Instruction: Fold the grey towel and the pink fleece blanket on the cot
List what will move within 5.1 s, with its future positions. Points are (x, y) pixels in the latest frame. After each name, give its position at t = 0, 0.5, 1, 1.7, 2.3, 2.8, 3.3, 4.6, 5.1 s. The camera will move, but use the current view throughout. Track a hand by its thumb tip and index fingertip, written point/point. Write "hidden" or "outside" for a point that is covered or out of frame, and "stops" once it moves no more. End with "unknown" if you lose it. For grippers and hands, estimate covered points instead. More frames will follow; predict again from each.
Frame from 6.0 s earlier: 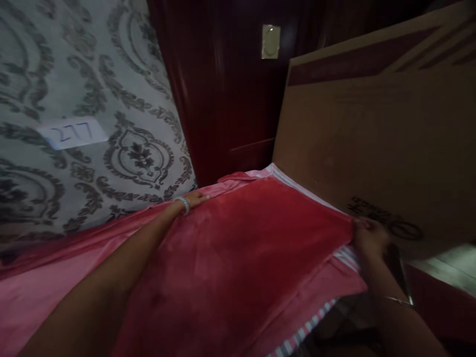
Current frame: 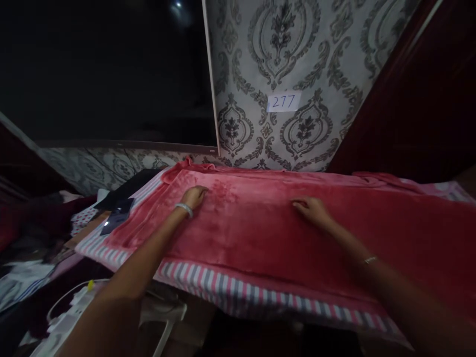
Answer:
pink fleece blanket: (312, 233) (288, 228) (278, 227) (271, 230) (279, 231) (283, 233) (292, 222) (312, 231) (288, 233)
left hand: (203, 192)/(208, 192) (214, 177)/(215, 176) (214, 175)/(213, 177) (192, 167)/(186, 169) unknown
right hand: (294, 203)/(288, 202) (273, 183)/(271, 183) (273, 182)/(272, 184) (284, 181)/(285, 184) (319, 177)/(314, 178) (330, 181)/(326, 184) (319, 210)/(313, 198) (331, 277)/(318, 268) unknown

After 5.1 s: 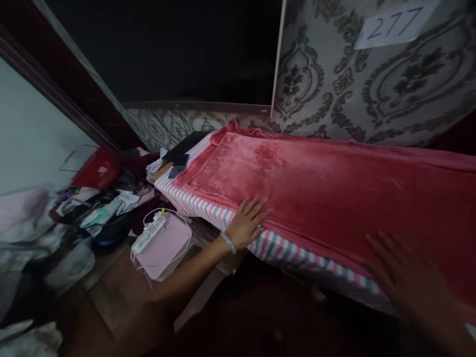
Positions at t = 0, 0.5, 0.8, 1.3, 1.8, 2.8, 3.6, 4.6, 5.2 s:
pink fleece blanket: (342, 203) (342, 200) (331, 195) (330, 196) (352, 198) (445, 224) (451, 221) (396, 225) (406, 227)
left hand: (264, 228)/(269, 212) (231, 210)/(234, 199) (221, 188)/(221, 177) (200, 181)/(200, 178) (205, 160)/(203, 163) (298, 206)/(320, 189) (309, 160)/(313, 151) (291, 137)/(286, 136) (292, 135)/(286, 135)

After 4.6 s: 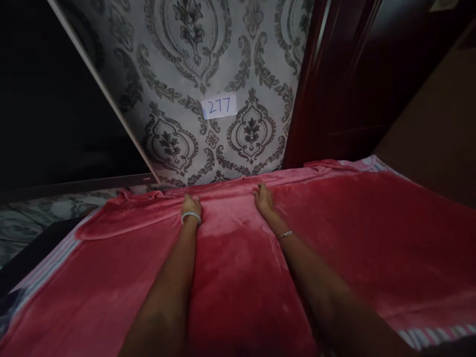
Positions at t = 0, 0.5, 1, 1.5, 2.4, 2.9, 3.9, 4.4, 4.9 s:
pink fleece blanket: (305, 248) (311, 247) (321, 241) (327, 245) (333, 249) (317, 243) (316, 243) (315, 247) (303, 242)
right hand: (254, 191)/(255, 186) (256, 189)/(258, 183) (260, 213)/(260, 193) (275, 264)/(274, 229) (280, 247)/(272, 220) (246, 225)/(245, 212) (206, 240)/(205, 226) (241, 218)/(243, 204) (232, 202)/(237, 191)

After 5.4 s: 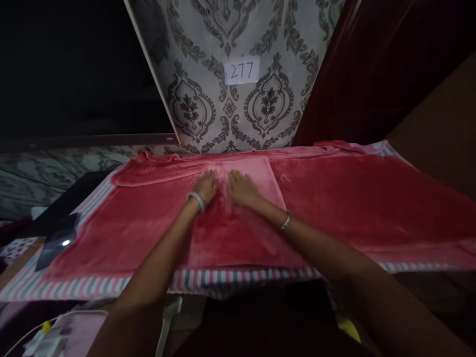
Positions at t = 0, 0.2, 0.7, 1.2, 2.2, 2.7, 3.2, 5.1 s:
pink fleece blanket: (309, 203) (310, 204) (320, 210) (317, 210) (308, 202) (292, 185) (311, 205) (257, 214)
left hand: (215, 183)/(217, 173) (213, 210)/(214, 195) (215, 212)/(214, 196) (230, 236)/(230, 216) (225, 197)/(222, 187) (237, 182)/(236, 171) (212, 204)/(209, 205) unknown
right hand: (230, 185)/(229, 173) (216, 210)/(215, 195) (268, 214)/(271, 198) (258, 236)/(260, 215) (252, 185)/(256, 174) (267, 171)/(267, 162) (257, 177)/(250, 166) (184, 178)/(182, 166)

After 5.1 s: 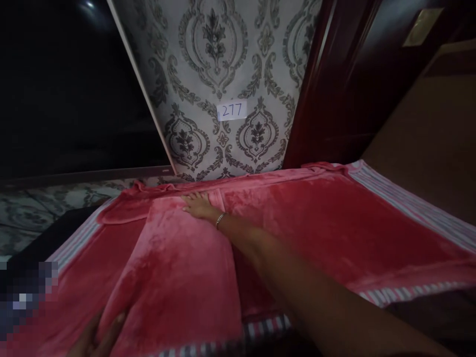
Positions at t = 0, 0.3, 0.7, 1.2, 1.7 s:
pink fleece blanket: (260, 243) (258, 246) (251, 235) (259, 225) (263, 221)
right hand: (182, 209)/(179, 196) (227, 193)/(225, 182) (399, 203)/(393, 194) (408, 218)/(400, 217) (413, 222)/(415, 221)

